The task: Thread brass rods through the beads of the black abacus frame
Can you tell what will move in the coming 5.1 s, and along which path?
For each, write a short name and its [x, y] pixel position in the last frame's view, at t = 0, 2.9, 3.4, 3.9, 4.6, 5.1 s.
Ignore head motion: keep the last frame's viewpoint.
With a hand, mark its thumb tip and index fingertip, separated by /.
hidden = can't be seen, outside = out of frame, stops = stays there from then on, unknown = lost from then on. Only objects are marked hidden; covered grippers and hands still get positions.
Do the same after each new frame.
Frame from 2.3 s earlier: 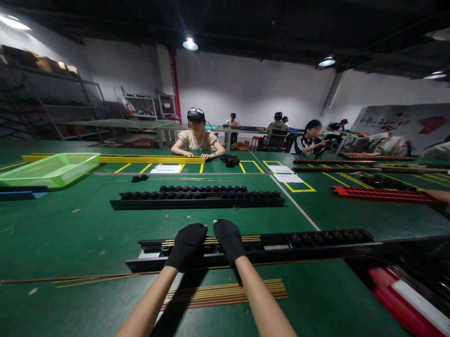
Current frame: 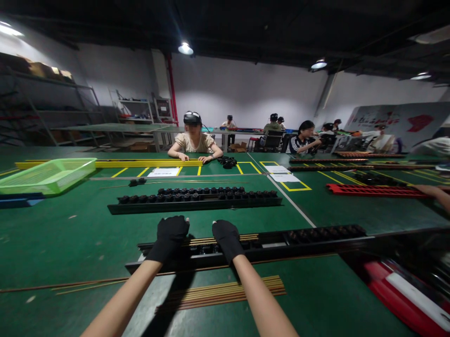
left hand: [192, 226]/[189, 219] [216, 233]/[216, 236] [229, 228]/[227, 232] [202, 208]/[207, 204] [191, 213]/[193, 206] [193, 214]/[192, 208]

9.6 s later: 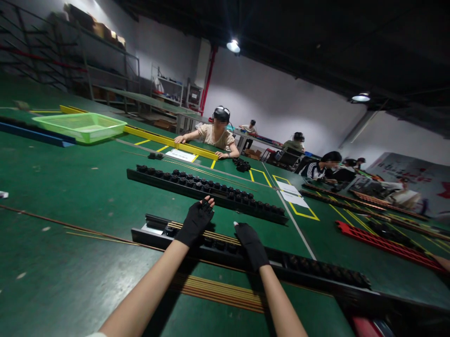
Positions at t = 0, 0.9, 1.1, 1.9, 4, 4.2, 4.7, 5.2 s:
right hand: [237, 226]/[235, 228] [220, 225]/[220, 229] [220, 225]/[219, 229] [217, 220]/[216, 226] [251, 211]/[236, 204] stops

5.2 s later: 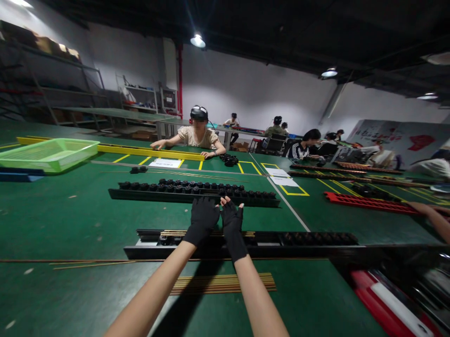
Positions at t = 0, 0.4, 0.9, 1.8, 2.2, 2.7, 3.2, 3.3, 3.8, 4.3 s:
left hand: [218, 211]/[216, 210] [215, 229]/[215, 229] [215, 218]/[214, 221] [201, 229]/[203, 225] [194, 211]/[192, 214] [189, 229]/[194, 222] [190, 215]/[187, 219] [187, 213]/[184, 218] [183, 224]/[182, 226] [192, 211]/[186, 215]

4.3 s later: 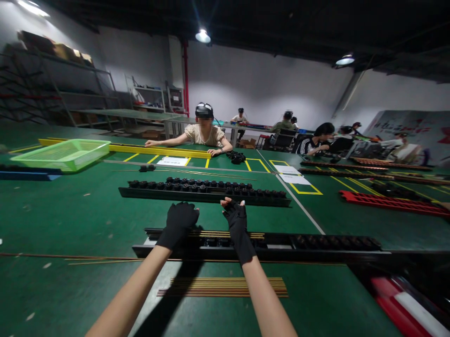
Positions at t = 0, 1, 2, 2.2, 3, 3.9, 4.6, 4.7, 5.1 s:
left hand: [198, 209]/[193, 212] [211, 213]/[205, 218] [220, 226]/[218, 228] [225, 216]/[220, 220] unknown
right hand: [243, 200]/[229, 199] [243, 199]/[229, 199] [236, 198]/[229, 196] [245, 200]/[229, 199] [247, 202]/[232, 198] [213, 220]/[212, 224] [230, 204]/[231, 212] [229, 210]/[229, 218] [225, 220]/[225, 225]

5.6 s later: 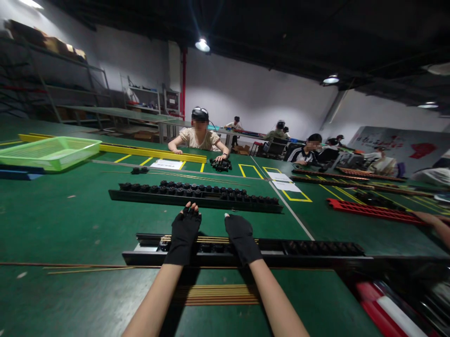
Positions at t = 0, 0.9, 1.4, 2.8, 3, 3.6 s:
right hand: [228, 216]/[229, 223] [230, 224]/[229, 228] [233, 227]/[237, 228] unknown

